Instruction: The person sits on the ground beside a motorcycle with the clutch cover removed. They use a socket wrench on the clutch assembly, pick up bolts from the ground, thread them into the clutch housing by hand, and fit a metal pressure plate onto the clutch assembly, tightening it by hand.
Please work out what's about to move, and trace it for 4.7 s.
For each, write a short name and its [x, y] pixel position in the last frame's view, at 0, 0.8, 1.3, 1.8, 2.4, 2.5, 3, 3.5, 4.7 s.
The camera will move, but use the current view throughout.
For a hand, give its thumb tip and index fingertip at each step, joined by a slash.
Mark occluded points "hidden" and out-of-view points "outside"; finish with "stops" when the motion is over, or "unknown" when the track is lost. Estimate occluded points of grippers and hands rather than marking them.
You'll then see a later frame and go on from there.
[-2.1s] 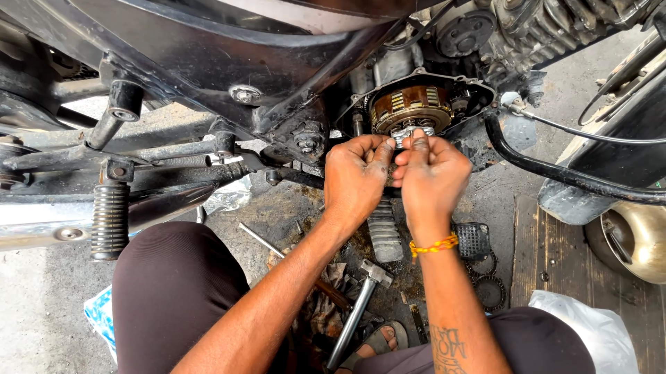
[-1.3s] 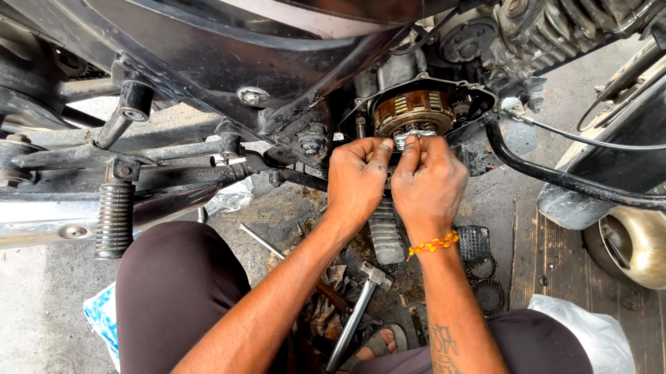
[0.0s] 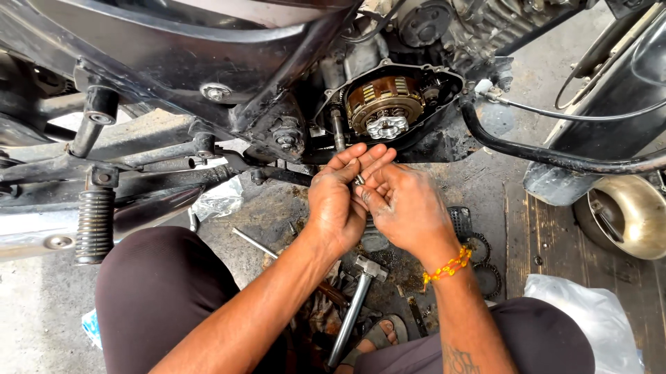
small steel bolt: [359, 180] hidden hidden hidden hidden hidden hidden [393, 147] [386, 140]
left hand: [351, 156]/[362, 145] [335, 155]/[341, 140] [325, 143]/[333, 126] [325, 140]/[332, 125] [332, 142]/[338, 129] [334, 142]/[342, 131] [371, 152]/[370, 162] [370, 152]/[375, 150] [371, 147]/[379, 148]
right hand: [363, 191]/[370, 186] [443, 157]/[440, 150] [385, 225]/[383, 230] [376, 200]/[385, 203] [389, 214]/[389, 212] [385, 222]/[384, 219] [391, 195]/[388, 191] [390, 152]/[396, 146] [384, 144]/[389, 142]

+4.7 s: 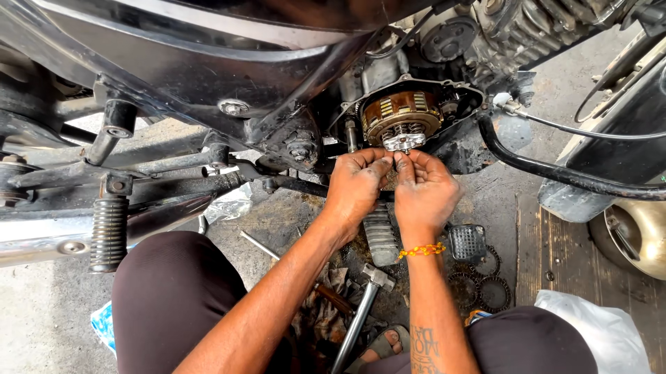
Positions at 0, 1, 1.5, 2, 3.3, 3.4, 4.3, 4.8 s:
left hand: [389, 159]/[397, 160] [391, 158]/[400, 158] [387, 155]/[398, 156] [385, 155]/[396, 154] [354, 157]/[370, 146] [353, 156]/[370, 146] [367, 151]/[377, 144] [362, 147]/[374, 140]
right hand: [401, 156]/[406, 154] [407, 150]/[399, 157] [408, 149]/[401, 156] [405, 150]/[405, 156] [395, 164]/[406, 154] [399, 162]/[408, 155] [391, 156]/[398, 155] [389, 156]/[390, 153]

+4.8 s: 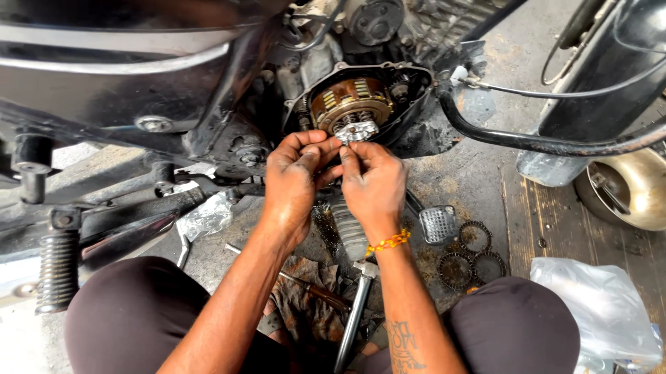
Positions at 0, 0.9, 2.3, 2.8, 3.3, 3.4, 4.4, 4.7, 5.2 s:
left hand: [313, 144]/[325, 135] [310, 146]/[322, 136] [331, 169]/[336, 162] unknown
right hand: [346, 149]/[348, 147] [345, 148]/[346, 149] [381, 162]/[383, 160] unknown

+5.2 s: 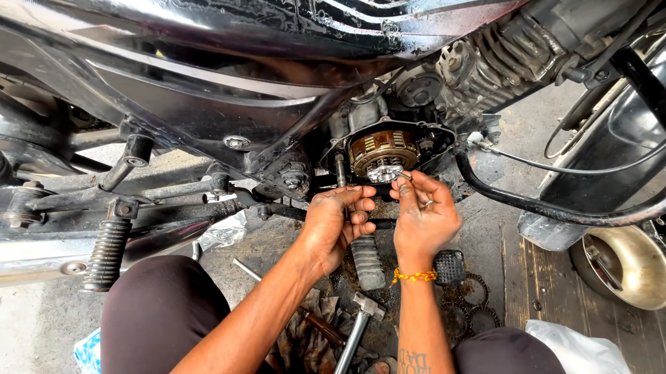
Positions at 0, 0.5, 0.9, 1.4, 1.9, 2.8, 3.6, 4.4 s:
left hand: [360, 190]/[372, 193] [361, 189]/[373, 193] [363, 189]/[374, 194] [362, 189]/[375, 193] [364, 189]/[375, 193] [363, 188]/[374, 192] [362, 186]/[374, 190] [351, 187]/[361, 174]
right hand: [404, 180]/[414, 172] [397, 179]/[406, 178] [397, 174]/[400, 175] [398, 171]/[404, 173] [402, 169]/[399, 173] [404, 166]/[395, 176] [402, 167]/[399, 176] [351, 216]/[356, 205]

